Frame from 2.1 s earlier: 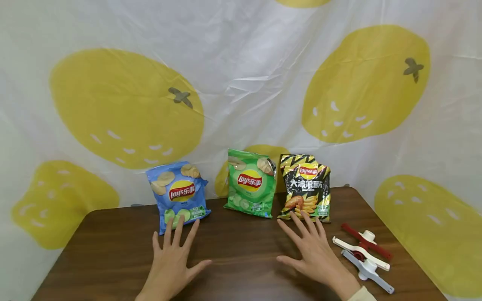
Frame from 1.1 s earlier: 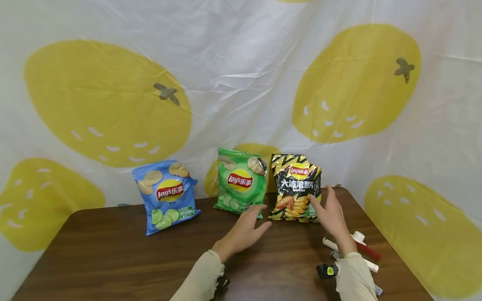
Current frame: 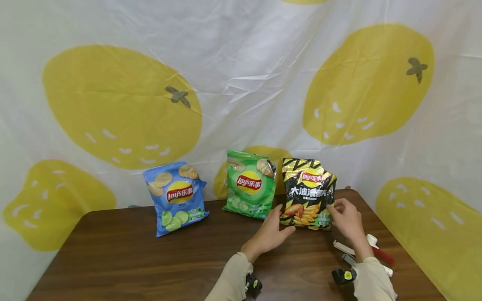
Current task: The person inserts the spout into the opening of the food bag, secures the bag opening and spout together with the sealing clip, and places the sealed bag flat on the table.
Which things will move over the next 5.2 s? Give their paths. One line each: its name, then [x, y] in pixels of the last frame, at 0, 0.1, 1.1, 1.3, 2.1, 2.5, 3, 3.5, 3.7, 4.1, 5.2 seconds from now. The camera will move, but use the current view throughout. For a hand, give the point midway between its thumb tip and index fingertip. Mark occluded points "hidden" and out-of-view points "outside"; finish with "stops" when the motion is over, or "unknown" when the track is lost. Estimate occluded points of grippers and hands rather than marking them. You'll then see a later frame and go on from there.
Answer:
black and yellow chip bag: [307, 194] [307, 195] [307, 183] [296, 184] [236, 220] [229, 247] [228, 255] [231, 262] stops
gray sealing clip: [364, 271] [364, 271] [364, 271] [364, 271] [364, 271] [364, 271] [364, 271] [364, 271] [375, 293] [368, 300] [241, 267]
white capped spout: [374, 272] [374, 272] [374, 272] [374, 272] [374, 272] [374, 272] [374, 272] [374, 272] [376, 275] [367, 279] [258, 247]
left hand: [288, 211] [289, 211] [288, 196] [277, 196] [224, 234] [215, 256] [215, 258] [213, 257] [215, 255] [227, 253] [246, 232]
right hand: [327, 202] [328, 203] [333, 189] [323, 191] [268, 221] [261, 245] [306, 247] [361, 260] [362, 266] [354, 271] [258, 242]

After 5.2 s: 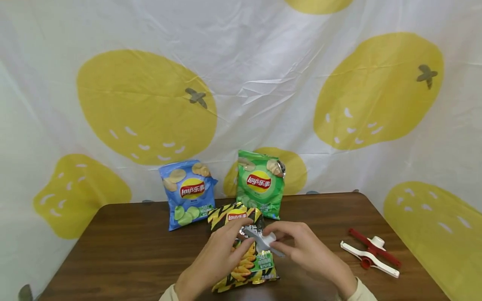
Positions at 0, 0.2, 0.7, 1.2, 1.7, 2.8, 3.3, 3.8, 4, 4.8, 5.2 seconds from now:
gray sealing clip: [263, 242] [254, 240] [255, 234] [255, 237] [259, 241] [266, 237] [255, 247] [270, 270] [267, 286] [274, 291] [274, 275]
white capped spout: [269, 238] [262, 238] [260, 231] [260, 236] [262, 240] [267, 235] [264, 239] [276, 226] stops
left hand: [257, 226] [253, 226] [250, 223] [248, 222] [243, 217] [247, 223] [244, 231] [245, 248] [242, 263] [242, 276] [245, 251]
right hand: [267, 236] [261, 235] [256, 229] [253, 236] [253, 239] [263, 231] [263, 230] [273, 220] stops

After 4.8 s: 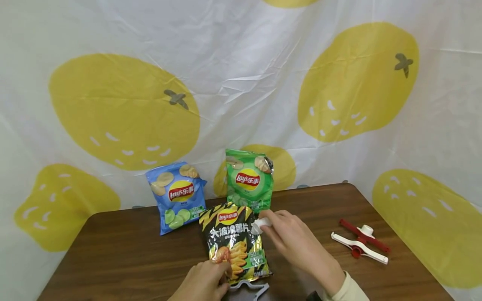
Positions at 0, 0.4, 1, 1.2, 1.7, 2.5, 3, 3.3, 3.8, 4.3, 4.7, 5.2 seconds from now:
black and yellow chip bag: [233, 245] [233, 245] [234, 244] [235, 245] [231, 235] [226, 225] [228, 233] [229, 234] stops
gray sealing clip: [251, 289] [239, 272] stops
white capped spout: [261, 225] [261, 225] [251, 215] [250, 220] [248, 213] [252, 217] [253, 232] [262, 216] [252, 214] [246, 217] stops
left hand: [234, 275] [234, 250] [214, 210] [214, 213] [214, 204] [211, 194] [227, 205] [229, 210] [233, 212] [230, 213] [230, 211] [242, 215]
right hand: [261, 217] [262, 217] [257, 209] [256, 214] [253, 207] [255, 209] [255, 221] [265, 209] [254, 205] [248, 211] [245, 212] [245, 214]

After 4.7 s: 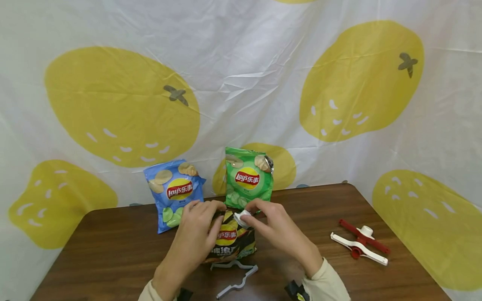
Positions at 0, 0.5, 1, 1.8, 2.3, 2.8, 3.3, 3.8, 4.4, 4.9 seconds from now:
gray sealing clip: [240, 274] [240, 274] [240, 274] [240, 274] [240, 274] [240, 274] [240, 274] [239, 275] [243, 269] [262, 254]
white capped spout: [242, 218] [244, 218] [244, 216] [243, 217] [242, 217] [239, 218] [234, 215] stops
left hand: [230, 211] [242, 215] [236, 212] [245, 216] [246, 215] [243, 215] [240, 213] [238, 212] stops
right hand: [245, 212] [245, 214] [245, 211] [245, 213] [243, 210] [248, 206] [248, 250] [244, 271] [253, 268] [269, 256]

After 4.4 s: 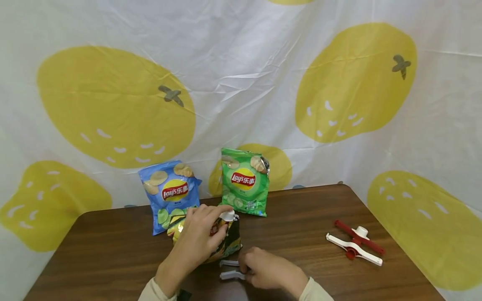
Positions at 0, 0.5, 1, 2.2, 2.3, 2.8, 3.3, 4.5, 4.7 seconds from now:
gray sealing clip: [237, 270] [256, 255] [253, 228] [242, 232] [242, 232] [242, 230] [242, 231] [245, 240] [245, 238]
white capped spout: [229, 216] [226, 214] [226, 217] [242, 224] [242, 223] [241, 224] [243, 226] [247, 234] [247, 234]
left hand: [234, 214] [232, 212] [233, 215] [245, 221] [245, 220] [240, 214] [230, 223] [241, 226] [240, 218]
right hand: [248, 270] [264, 257] [260, 235] [248, 226] [247, 223] [244, 224] [245, 225] [246, 230] [246, 231]

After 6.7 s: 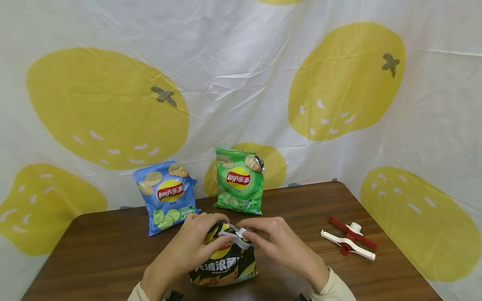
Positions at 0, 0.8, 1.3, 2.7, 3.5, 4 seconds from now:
black and yellow chip bag: [222, 258] [224, 260] [225, 261] [224, 254] [224, 247] [225, 250]
gray sealing clip: [240, 238] [242, 240] [244, 240] [239, 226] [239, 217] [239, 220]
white capped spout: [242, 232] [243, 232] [245, 233] [244, 218] [245, 211] [245, 215]
left hand: [236, 225] [247, 231] [248, 232] [224, 216] [223, 220] [227, 214]
right hand: [242, 226] [249, 232] [239, 231] [241, 218] [243, 211] [241, 214]

